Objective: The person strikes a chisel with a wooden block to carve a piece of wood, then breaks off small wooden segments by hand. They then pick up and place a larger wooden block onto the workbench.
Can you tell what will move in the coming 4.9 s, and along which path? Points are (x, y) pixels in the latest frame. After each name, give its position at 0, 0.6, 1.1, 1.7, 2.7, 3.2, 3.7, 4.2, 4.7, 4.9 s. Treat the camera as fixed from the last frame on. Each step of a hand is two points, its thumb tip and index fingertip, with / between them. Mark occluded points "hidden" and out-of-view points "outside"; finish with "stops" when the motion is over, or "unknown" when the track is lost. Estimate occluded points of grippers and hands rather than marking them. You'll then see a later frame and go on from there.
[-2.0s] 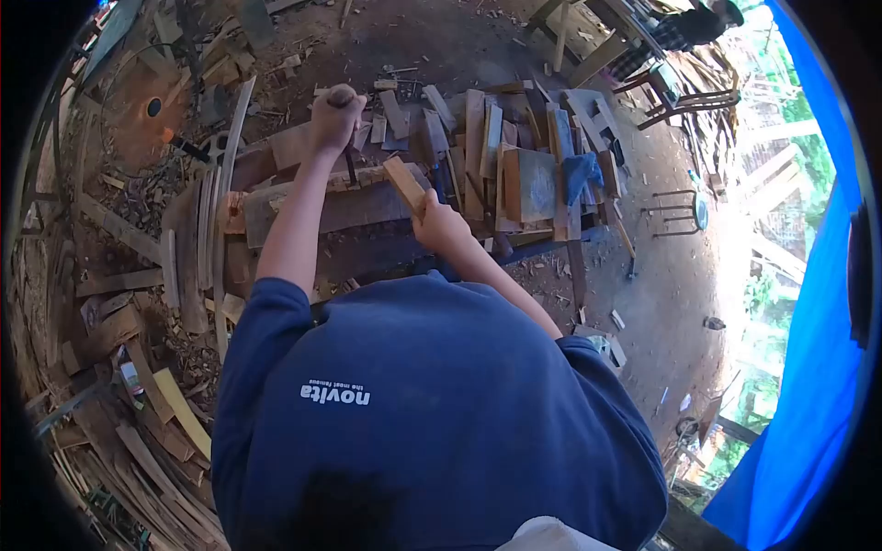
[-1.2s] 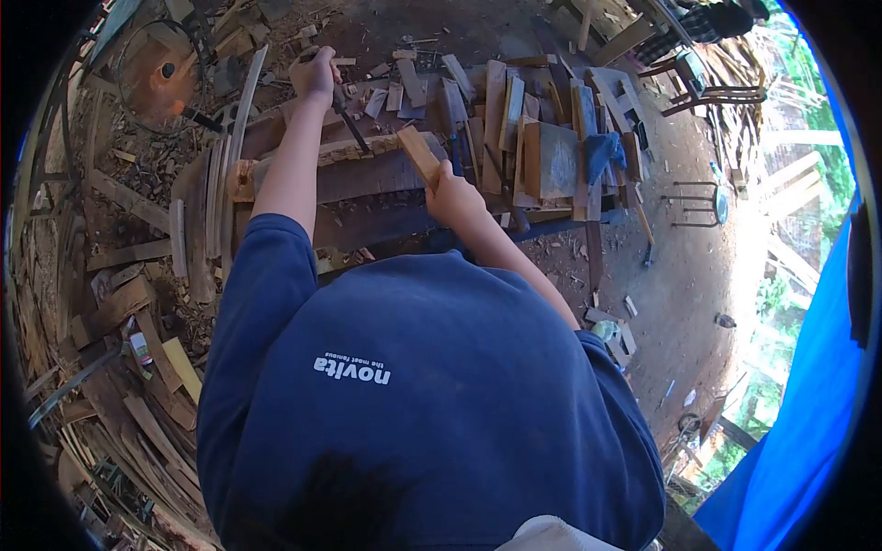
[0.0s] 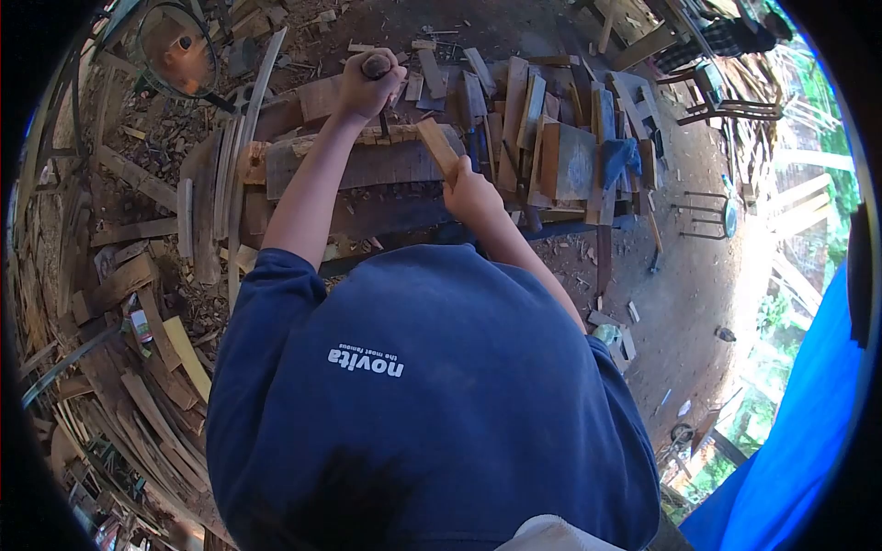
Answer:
wood-handled chisel: (380, 99) (374, 101) (376, 87) (377, 85) stops
rectangular wooden striking block: (442, 153) (442, 153) (445, 151) (446, 153) (428, 170) stops
right hand: (448, 185)/(464, 172) (447, 184)/(463, 170) (450, 184)/(468, 164) (451, 179)/(469, 173) (450, 182)/(446, 157) outside unknown

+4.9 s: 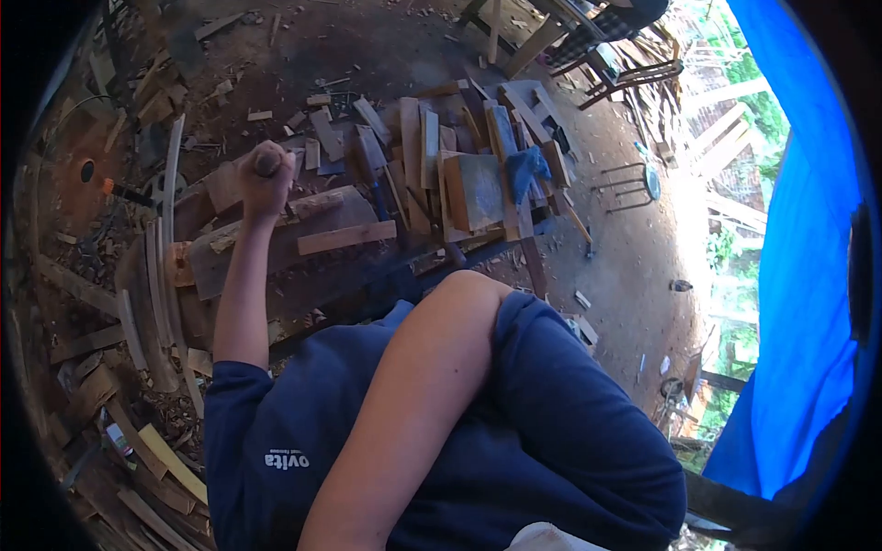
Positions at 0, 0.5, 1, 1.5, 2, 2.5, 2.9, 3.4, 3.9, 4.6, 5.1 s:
rectangular wooden striking block: (347, 237) (347, 237) (347, 237) (347, 237) (347, 237) (345, 232) (344, 238) (339, 159) (274, 185) (264, 163) (257, 165)
left hand: (289, 153)/(284, 166) (289, 158)/(284, 169) (290, 157)/(284, 170) (289, 157)/(283, 168) (284, 158)/(278, 167) (283, 157)/(278, 169) (284, 161)/(278, 168) (284, 161)/(278, 169) (290, 171)/(281, 167) (294, 173)/(289, 163) (289, 166)/(285, 162)
right hand: outside outside outside outside (310, 310)/(291, 338) (372, 249)/(363, 225) (363, 267)/(373, 246) (343, 212)/(365, 190) (301, 236)/(319, 203) (283, 214)/(305, 179) (276, 206)/(297, 167)

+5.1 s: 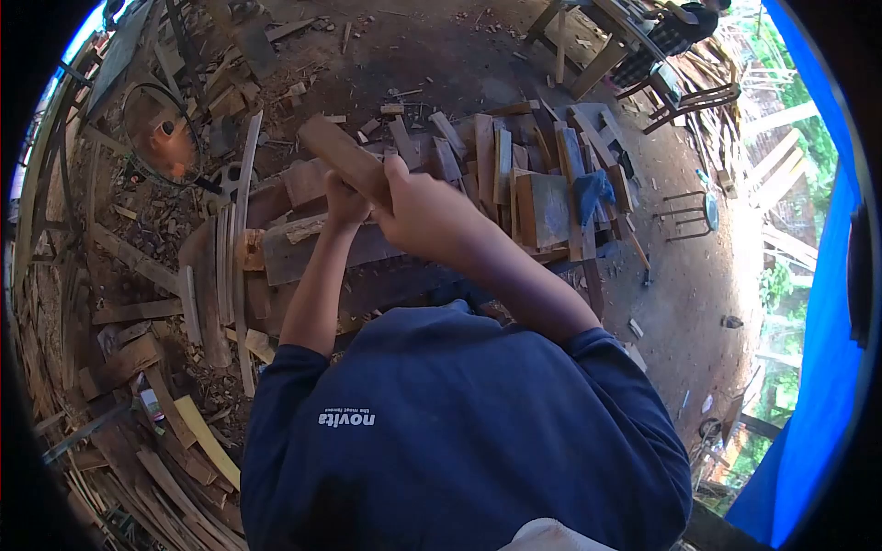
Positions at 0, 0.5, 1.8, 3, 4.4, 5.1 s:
rectangular wooden striking block: (353, 165) (340, 169) (353, 170) (364, 105) (407, 162) (423, 123)
right hand: (374, 203)/(394, 171) (362, 208)/(380, 172) (373, 218)/(401, 187) (385, 179)/(415, 150) (413, 209)/(443, 173) (375, 159)/(400, 120)

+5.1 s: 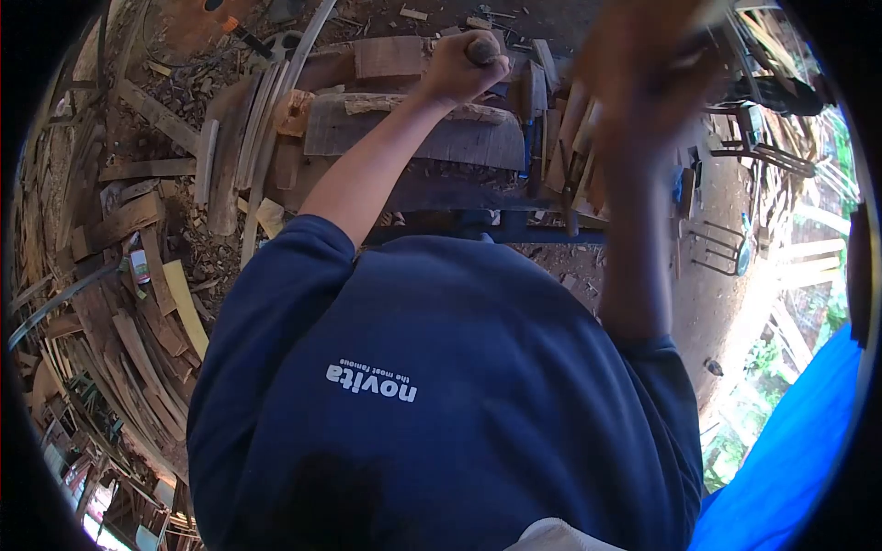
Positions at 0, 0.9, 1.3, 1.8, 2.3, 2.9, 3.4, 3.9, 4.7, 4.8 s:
rectangular wooden striking block: (648, 28) (547, 26) (477, 30) (481, 33) (483, 34) (533, 28) hidden hidden (553, 180) (549, 174)
left hand: (507, 64)/(501, 59) (506, 60)/(497, 53) (504, 60)/(495, 55) (509, 60)/(501, 47) (510, 65)/(504, 48) (503, 59)/(498, 49) (502, 66)/(498, 56) (505, 63)/(499, 60) (507, 30)/(497, 39) (506, 35)/(496, 42)
right hand: (577, 28)/(612, 9) (519, 34)/(544, 18) (493, 71)/(516, 49) (499, 73)/(520, 49) (500, 78)/(522, 54) (532, 44)/(556, 28) outside outside (542, 201)/(561, 204) (541, 198)/(560, 199)

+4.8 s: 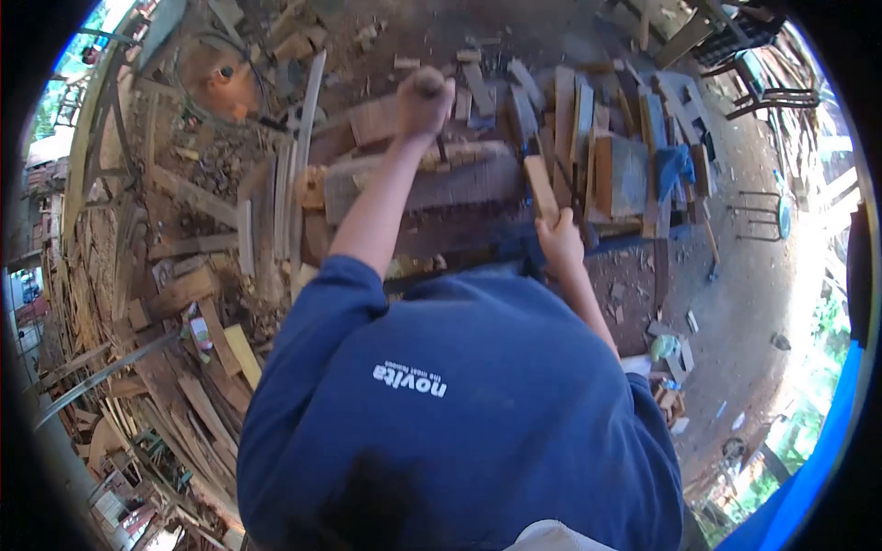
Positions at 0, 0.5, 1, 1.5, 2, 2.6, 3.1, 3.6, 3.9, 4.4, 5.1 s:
wood-handled chisel: (436, 118) (428, 127) (422, 134) (430, 129) (435, 128) (432, 140) (428, 148) (424, 150) (425, 156) hidden hidden
rectangular wooden striking block: (543, 194) (533, 193) (534, 205) (539, 196) (477, 39) (342, 47) (332, 62) (329, 65) (326, 70) stops
left hand: (449, 82)/(443, 93) (446, 114)/(437, 126) (446, 126)/(436, 134) (458, 119)/(442, 124) (461, 129)/(451, 116) (431, 166)/(415, 152) (435, 167)/(439, 177) (457, 189)/(459, 191) (461, 199)/(453, 189) (454, 197)/(440, 171) (465, 123)/(448, 95)
right hand: (539, 220)/(561, 216) (531, 227)/(548, 208) (522, 243)/(545, 222) (530, 229)/(550, 217) (469, 95)/(469, 61) (360, 83)/(388, 69) (356, 101)/(383, 76) (354, 105)/(381, 79) (352, 111)/(379, 84) (351, 116)/(378, 87) (356, 117)/(381, 85)

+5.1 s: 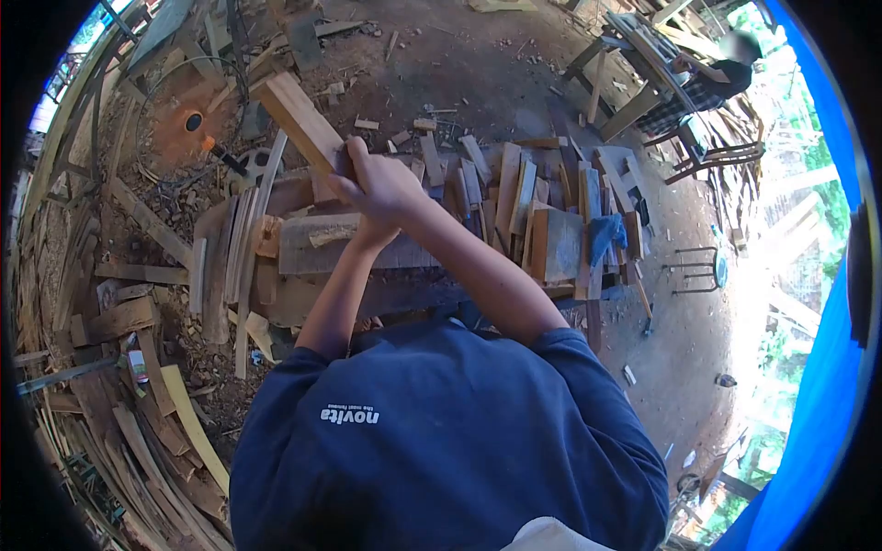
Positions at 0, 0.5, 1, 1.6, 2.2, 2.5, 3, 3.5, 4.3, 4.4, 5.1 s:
rectangular wooden striking block: (309, 131) (317, 119) (321, 113) (469, 243) (469, 256) (466, 266) (466, 256) (470, 239) (473, 237) (473, 236) (463, 225)
left hand: (420, 195)/(408, 168) (421, 185)/(411, 160) (415, 179)/(406, 157) (401, 179)/(395, 188) (402, 178)/(397, 189) (409, 182)/(403, 192) (406, 179)/(401, 189) (402, 180)/(397, 191) (405, 187)/(399, 197) stops
right hand: (333, 181)/(356, 154) (335, 170)/(358, 146) (343, 168)/(361, 140) (469, 274)/(475, 257) (465, 279)/(478, 271) (459, 302)/(477, 284) (462, 291)/(478, 273) (470, 273)/(482, 260) (470, 247)/(479, 246) (468, 247)/(477, 246) (460, 244)/(474, 236)

